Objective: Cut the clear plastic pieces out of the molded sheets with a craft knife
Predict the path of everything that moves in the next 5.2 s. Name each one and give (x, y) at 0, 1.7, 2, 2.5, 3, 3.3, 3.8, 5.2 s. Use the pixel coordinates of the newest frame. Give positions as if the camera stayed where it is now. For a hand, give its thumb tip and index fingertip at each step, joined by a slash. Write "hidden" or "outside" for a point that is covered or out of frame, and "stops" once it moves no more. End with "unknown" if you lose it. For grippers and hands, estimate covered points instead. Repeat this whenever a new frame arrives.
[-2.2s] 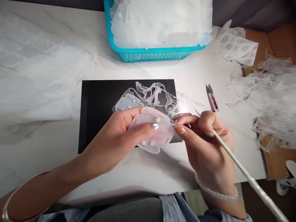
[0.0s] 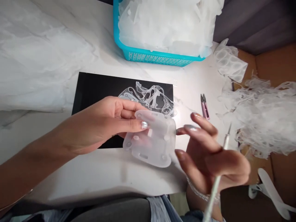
white-handled craft knife: (216, 182) (191, 182) (230, 175) (205, 145) (210, 91) (213, 59) (184, 108) (190, 110)
clear studded plastic piece: (150, 139) (162, 123) (159, 119) (154, 122) hidden hidden hidden hidden
clear studded plastic piece: hidden hidden hidden hidden (147, 122) (147, 122) (147, 122) (146, 109)
clear studded plastic piece: (128, 98) (128, 98) (128, 98) (128, 98) (128, 98) (128, 98) (128, 98) (119, 142)
clear molded plastic sheet frame: (152, 97) (152, 97) (152, 97) (152, 97) (152, 97) (152, 97) (155, 110) (101, 98)
left hand: (151, 123)/(157, 120) (152, 113)/(164, 115) (152, 119)/(170, 111) (151, 123)/(160, 110) (114, 79)/(131, 71) (115, 79)/(121, 74) (157, 93)/(158, 85) (125, 120)/(136, 105)
right hand: (172, 148)/(209, 162) (165, 146)/(180, 175) (203, 136)/(212, 161) (177, 114)/(193, 125) unknown

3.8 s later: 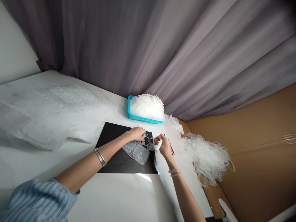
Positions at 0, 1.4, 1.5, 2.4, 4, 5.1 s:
white-handled craft knife: (160, 144) (162, 143) (165, 143) (150, 151) (187, 150) (162, 158)
clear studded plastic piece: (141, 154) (141, 143) (141, 142) (141, 140) (168, 142) (145, 144)
clear studded plastic piece: (130, 147) (133, 155) hidden hidden (141, 151) (141, 151)
clear molded plastic sheet frame: (147, 142) (125, 134) (125, 136) (125, 136) (137, 137) (153, 146)
left hand: (146, 136)/(146, 132) (132, 147)/(137, 140) (136, 154)/(139, 146) (135, 157)/(136, 148) (133, 157)/(137, 147) (149, 147)/(144, 152)
right hand: (155, 138)/(160, 140) (157, 138)/(154, 140) (155, 138)/(149, 139) (140, 146)/(136, 146) (177, 142)/(176, 142) (150, 143)/(159, 151)

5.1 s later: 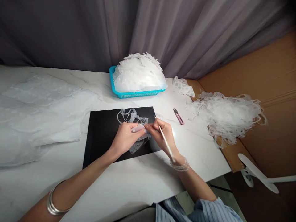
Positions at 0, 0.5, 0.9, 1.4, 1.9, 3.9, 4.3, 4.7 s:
white-handled craft knife: (165, 139) (170, 130) (186, 145) (176, 143) (182, 132) (190, 72) (187, 78) (169, 65)
clear studded plastic piece: (139, 129) (129, 119) (133, 123) (133, 121) (140, 114) (118, 60) hidden hidden
left hand: (146, 130)/(141, 136) (133, 110)/(135, 112) (139, 115)/(144, 114) (132, 112)/(140, 104) (132, 114)/(136, 108) (117, 51)/(114, 51) (125, 65)/(125, 62) (127, 59)/(127, 54)
right hand: (145, 126)/(159, 132) (163, 117)/(170, 124) (150, 123)/(173, 134) (152, 125)/(167, 136) (153, 113)/(169, 123) (180, 60)/(187, 66) (174, 67)/(181, 74) (162, 55)/(167, 61)

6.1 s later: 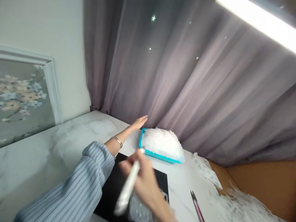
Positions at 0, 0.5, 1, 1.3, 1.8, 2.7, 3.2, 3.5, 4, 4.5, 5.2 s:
white-handled craft knife: (129, 183) outside hidden outside (171, 203) (160, 171) (172, 167) (173, 180) (187, 185) (176, 182) (162, 209)
clear studded plastic piece: (140, 210) (140, 210) (140, 210) (140, 210) (148, 175) (142, 165) (150, 161) (144, 167) (148, 183) (152, 187) (146, 180)
clear molded plastic sheet frame: (160, 199) (160, 199) (160, 199) (160, 205) (149, 190) (128, 197) (132, 189) (129, 195) (136, 216) (134, 216) (129, 217)
left hand: (149, 119)/(149, 117) (128, 100)/(131, 101) (151, 188)/(155, 183) (154, 184)/(151, 184) (155, 165)/(153, 166) (135, 164)/(134, 165) (126, 164)/(129, 162) (126, 159)/(129, 157) (135, 163)/(152, 158) (143, 170)/(142, 174) (135, 199)/(141, 187)

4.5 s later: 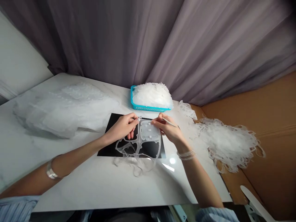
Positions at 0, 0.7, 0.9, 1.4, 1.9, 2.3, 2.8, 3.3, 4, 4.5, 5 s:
white-handled craft knife: (169, 122) (158, 141) (161, 140) (156, 130) (152, 135) (146, 143) (147, 147) (142, 146) (184, 128) (162, 139) (163, 139)
clear studded plastic piece: (149, 130) (143, 127) (142, 128) (145, 127) (145, 127) (145, 127) (145, 127) (145, 127) (162, 123) (136, 140) (137, 144)
clear molded plastic sheet frame: (138, 150) (134, 151) (135, 151) (133, 150) (133, 150) (133, 150) (133, 150) (133, 150) (141, 137) (140, 143) (145, 136)
left hand: (139, 121)/(138, 124) (136, 141)/(139, 133) (141, 142)/(141, 136) (139, 142)/(140, 132) (139, 142)/(140, 132) (138, 142)/(139, 132) (139, 141)/(140, 132) (137, 140)/(139, 132) (143, 122)/(147, 127) (144, 133)/(145, 127) (145, 136)/(147, 133)
right hand: (152, 122)/(161, 122) (151, 131)/(145, 130) (153, 129)/(149, 129) (144, 129)/(142, 129) (142, 131)/(139, 130) (142, 136)/(137, 131) (142, 137)/(138, 131) (141, 135)/(137, 129) (173, 125)/(169, 122) (147, 131)/(156, 133) (155, 129)/(162, 134)

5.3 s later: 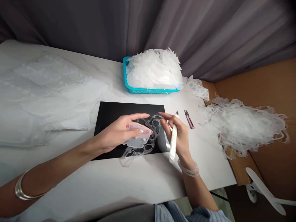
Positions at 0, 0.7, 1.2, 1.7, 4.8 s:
white-handled craft knife: (174, 139) (174, 145) (164, 150) (194, 112) (167, 153)
clear studded plastic piece: (138, 134) (141, 135) (140, 133) (171, 93) hidden
left hand: (147, 131)/(149, 116) (140, 115)/(148, 121) (135, 109)/(147, 117) (132, 108)/(138, 109) (41, 109)/(45, 114)
right hand: (161, 121)/(170, 129) (152, 127)/(167, 134) (147, 141)/(159, 146) (178, 93)/(187, 104) (147, 147)/(164, 154)

